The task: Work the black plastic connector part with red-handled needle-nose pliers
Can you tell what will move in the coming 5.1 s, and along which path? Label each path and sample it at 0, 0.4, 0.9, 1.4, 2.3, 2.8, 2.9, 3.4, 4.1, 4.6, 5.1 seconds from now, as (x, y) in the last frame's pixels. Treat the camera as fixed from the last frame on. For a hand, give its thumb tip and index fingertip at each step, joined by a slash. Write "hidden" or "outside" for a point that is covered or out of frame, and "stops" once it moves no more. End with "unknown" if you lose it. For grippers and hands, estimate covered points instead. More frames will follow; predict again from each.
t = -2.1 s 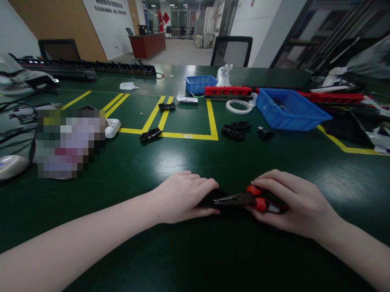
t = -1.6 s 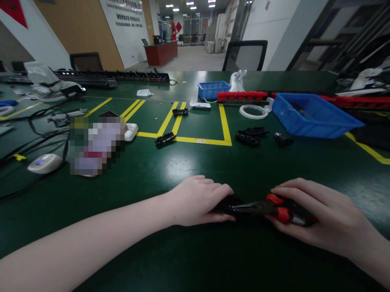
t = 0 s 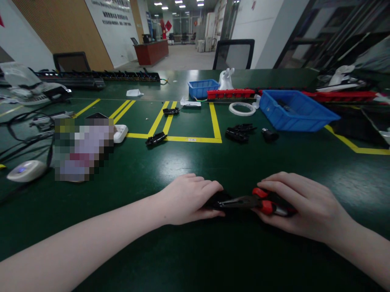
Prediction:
right hand: (261, 203)/(258, 189) (261, 201)/(259, 187) (259, 202)/(259, 187) (262, 197)/(261, 181) (259, 200)/(259, 184) (259, 198)/(258, 182) (258, 198)/(257, 181) (259, 201)/(258, 188) stops

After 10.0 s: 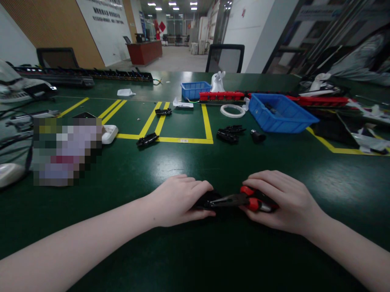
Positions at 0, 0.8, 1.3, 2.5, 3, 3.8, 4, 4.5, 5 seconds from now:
red-handled needle-nose pliers: (244, 200) (245, 201) (244, 201) (243, 196) (243, 193) (250, 197) (249, 186) (251, 183) (245, 191)
left hand: (213, 215)/(211, 195) (212, 215)/(210, 195) (211, 215)/(210, 196) (212, 217)/(215, 196) (213, 217)/(215, 194) (210, 217)/(209, 196) (211, 215)/(210, 196) (209, 213)/(210, 199) (213, 224)/(202, 200)
right hand: (245, 201)/(245, 186) (246, 201)/(245, 187) (245, 202)/(243, 189) (245, 200)/(244, 185) (244, 195)/(244, 181) (251, 203)/(246, 187) (257, 183)/(247, 179) (262, 174)/(249, 175) (253, 180)/(241, 180)

